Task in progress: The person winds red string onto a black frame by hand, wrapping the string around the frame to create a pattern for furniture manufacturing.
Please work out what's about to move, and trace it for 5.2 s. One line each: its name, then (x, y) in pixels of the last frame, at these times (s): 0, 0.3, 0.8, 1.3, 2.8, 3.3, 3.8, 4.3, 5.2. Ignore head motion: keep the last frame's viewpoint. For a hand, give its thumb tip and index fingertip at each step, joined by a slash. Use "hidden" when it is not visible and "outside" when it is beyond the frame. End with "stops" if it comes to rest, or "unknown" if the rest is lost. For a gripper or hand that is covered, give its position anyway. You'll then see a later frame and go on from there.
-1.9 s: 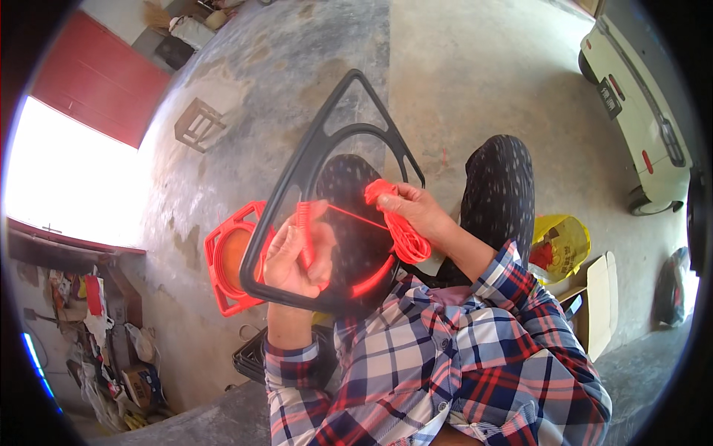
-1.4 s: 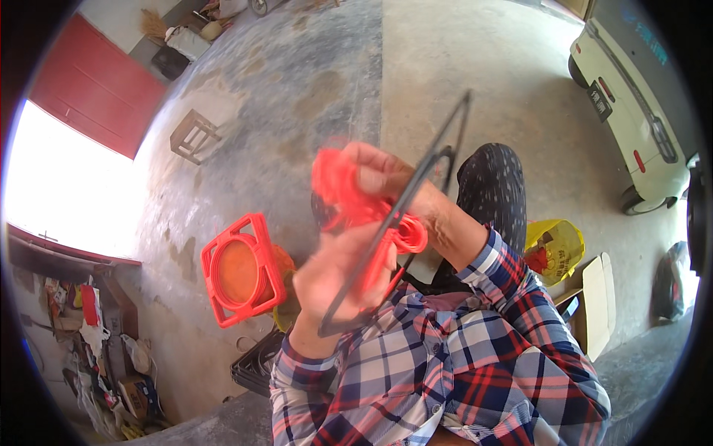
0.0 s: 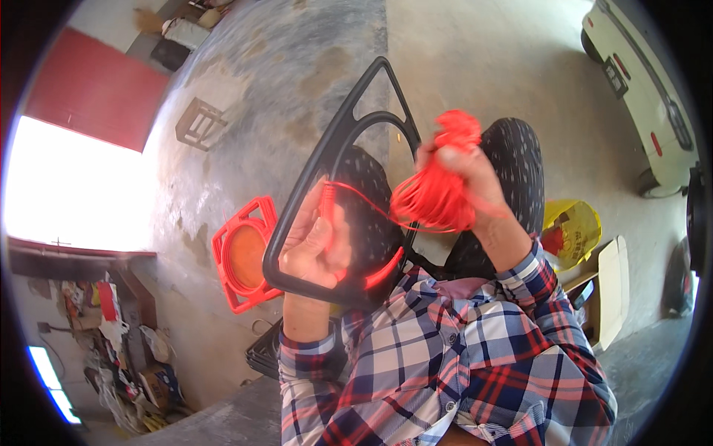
black plastic frame with inner ring: (350, 195) (370, 191) (370, 192) (375, 190) (365, 194) (341, 199) (402, 194) (364, 191) (326, 204)
bundle of red string: (441, 178) (392, 194) (388, 199) (394, 220) (368, 203) (484, 174) (385, 182) (334, 200) (441, 197)
left hand: (320, 216)/(318, 178) (342, 221)/(340, 177) (335, 219)/(337, 183) (338, 213)/(367, 187) (316, 197)/(343, 165) (295, 219)/(300, 182) (365, 227)/(379, 196) (350, 224)/(345, 187) (276, 222)/(285, 195)
right hand: (443, 149)/(429, 139) (366, 185)/(369, 179) (363, 193)/(364, 187) (375, 195)/(369, 207) (410, 216)/(400, 159) (469, 141)/(452, 137) (372, 151)/(355, 147) (396, 193)/(378, 166) (423, 184)/(430, 172)

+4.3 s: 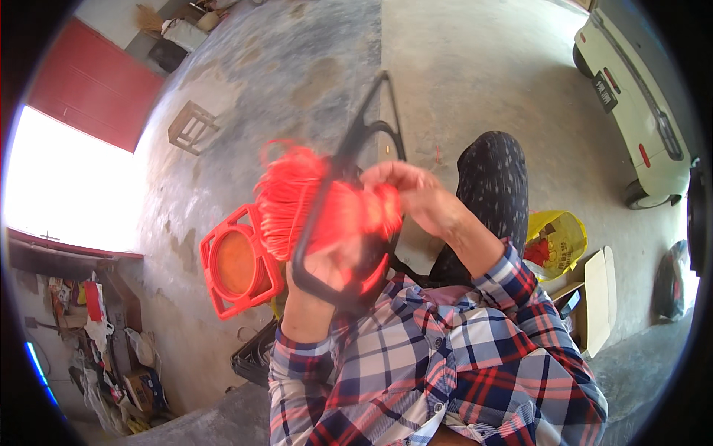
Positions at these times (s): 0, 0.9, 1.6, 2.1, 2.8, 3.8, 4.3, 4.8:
black plastic frame with inner ring: (352, 198) (315, 210) (413, 222) (343, 201) (344, 201) (357, 197) (353, 198) (350, 198)
bundle of red string: (323, 206) (427, 207) (360, 241) (324, 211) (471, 171) (369, 216) (374, 220) (375, 219)
left hand: (337, 229)/(333, 194) (265, 226)/(275, 201) (313, 227)/(374, 212) (339, 241)/(341, 221) (303, 240)/(310, 192) (318, 219)/(330, 192) (309, 204)/(347, 196) (302, 195)/(337, 210)
right hand: (383, 201)/(366, 174) (410, 194)/(417, 182) (342, 231)/(316, 225) (372, 243)/(361, 199) (486, 126)/(455, 128) (344, 198)/(348, 203) (351, 202)/(351, 203) (355, 207)/(351, 203)

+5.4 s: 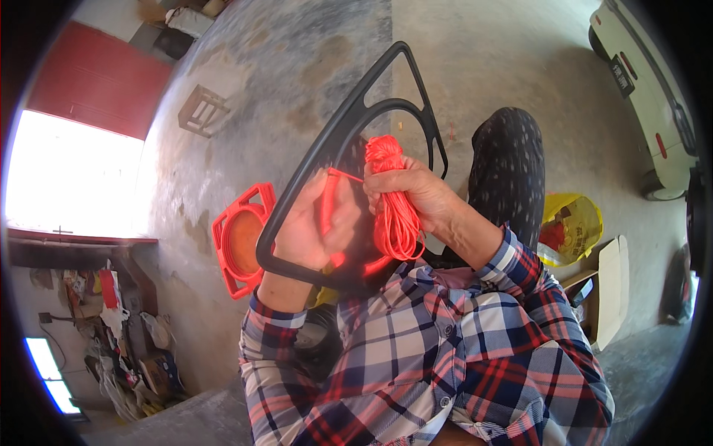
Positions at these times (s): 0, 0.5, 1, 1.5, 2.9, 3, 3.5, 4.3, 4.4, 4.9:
black plastic frame with inner ring: (356, 178) (360, 178) (359, 178) (371, 172) (353, 175) (355, 176) (326, 183) (427, 200) (410, 187) (356, 176)
bundle of red string: (392, 198) (395, 203) (398, 195) (399, 201) (327, 187) (345, 184) (432, 188) (379, 224) (358, 205) (355, 191)
left hand: (313, 166)/(341, 191) (323, 169)/(352, 194) (321, 182)/(352, 190) (322, 178)/(372, 189) (327, 195)/(330, 167) (321, 189)/(329, 161) (281, 204)/(285, 174) (358, 233)/(393, 192) (325, 204)/(379, 182) (316, 189)/(329, 164)
right hand: (370, 181)/(370, 178) (373, 188)/(374, 182) (379, 176)/(379, 176) (378, 183)/(376, 179) (374, 222)/(355, 170) (387, 194)/(389, 142) (413, 174)/(420, 140) (347, 208)/(331, 199) (348, 172)/(331, 151) (392, 216)/(389, 160)

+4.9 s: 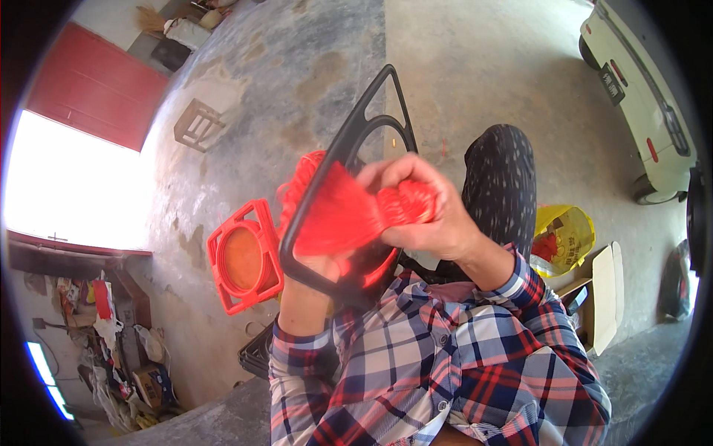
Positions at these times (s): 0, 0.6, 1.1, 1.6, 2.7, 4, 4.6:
black plastic frame with inner ring: (352, 195) (336, 197) (410, 203) (355, 193) (357, 192) (369, 191) (430, 203)
bundle of red string: (352, 210) (401, 216) (357, 224) (326, 198) (381, 202) (386, 207) (381, 237)
left hand: (314, 208)/(326, 183) (296, 215)/(309, 188) (345, 216)/(381, 203) (343, 221)/(343, 186) (316, 222)/(322, 183) (329, 208)/(359, 200) (346, 227)/(396, 223)
right hand: (388, 234)/(385, 180) (388, 202)/(395, 189) (352, 192)/(338, 191) (383, 220)/(370, 184) (397, 222)/(376, 181) (394, 168)/(372, 169) (354, 218)/(333, 222)

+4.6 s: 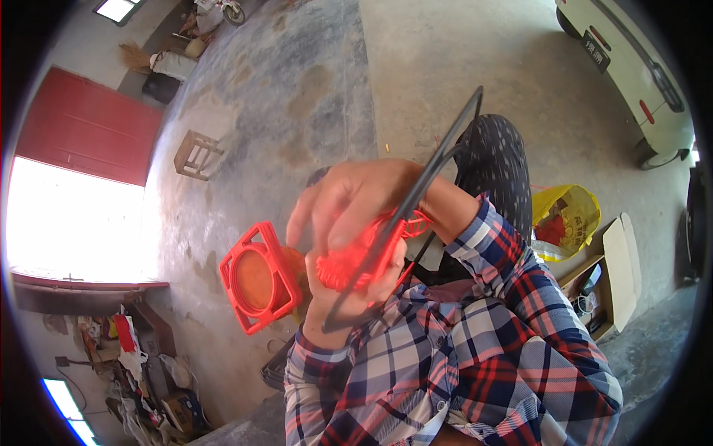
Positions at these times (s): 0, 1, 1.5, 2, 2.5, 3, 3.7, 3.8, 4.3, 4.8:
black plastic frame with inner ring: (408, 212) (314, 222) (316, 207) (355, 196) (362, 194) (354, 200) (348, 201) (346, 201) (323, 213) (322, 220)
bundle of red string: (362, 251) (476, 60) (373, 172) (372, 162) (390, 152) (377, 150) (344, 137) (347, 183) (455, 204) (432, 252)
left hand: (330, 246)/(376, 236) (273, 259)/(271, 225) (289, 247)/(284, 209) (326, 276)/(314, 234) (334, 269)/(324, 230) (329, 266)/(318, 228) (312, 268)/(301, 236) (308, 268)/(296, 236) (286, 256)/(282, 230) (251, 260)/(286, 233)
right hand: (331, 237)/(316, 242) (519, 78)/(493, 54) (394, 129)/(361, 130) (383, 117)/(343, 128) (393, 113)/(368, 113) (376, 105)/(353, 113) (363, 171)/(360, 165) (368, 189)/(367, 183) (475, 131)/(445, 176) (428, 198)/(410, 238)

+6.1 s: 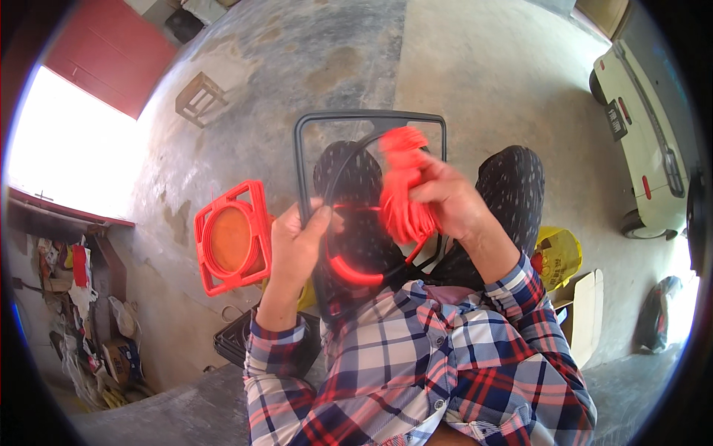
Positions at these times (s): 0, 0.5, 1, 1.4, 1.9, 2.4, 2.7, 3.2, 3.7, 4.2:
black plastic frame with inner ring: (373, 201) (398, 202) (429, 209) (404, 204) (394, 201) (404, 203) (408, 202) (417, 203) (397, 201) (405, 201)
bundle of red string: (404, 187) (369, 209) (396, 221) (440, 203) (474, 207) (397, 194) (376, 203) (389, 161) (462, 235) (409, 203)
left hand: (325, 208)/(330, 211) (355, 227)/(357, 195) (383, 244)/(387, 201) (359, 234)/(361, 222) (347, 219)/(342, 202) (361, 220)/(364, 198) (371, 230)/(373, 195) (372, 235)/(373, 226) (352, 213)/(349, 192) (364, 215)/(363, 204)
right hand: (416, 183)/(400, 152) (400, 176)/(382, 180) (409, 159)/(378, 160) (457, 166)/(430, 171) (497, 157)/(465, 171) (404, 188)/(398, 165) (426, 175)/(409, 176) (425, 158)/(404, 161) (489, 214)/(446, 218) (415, 190)/(404, 162)

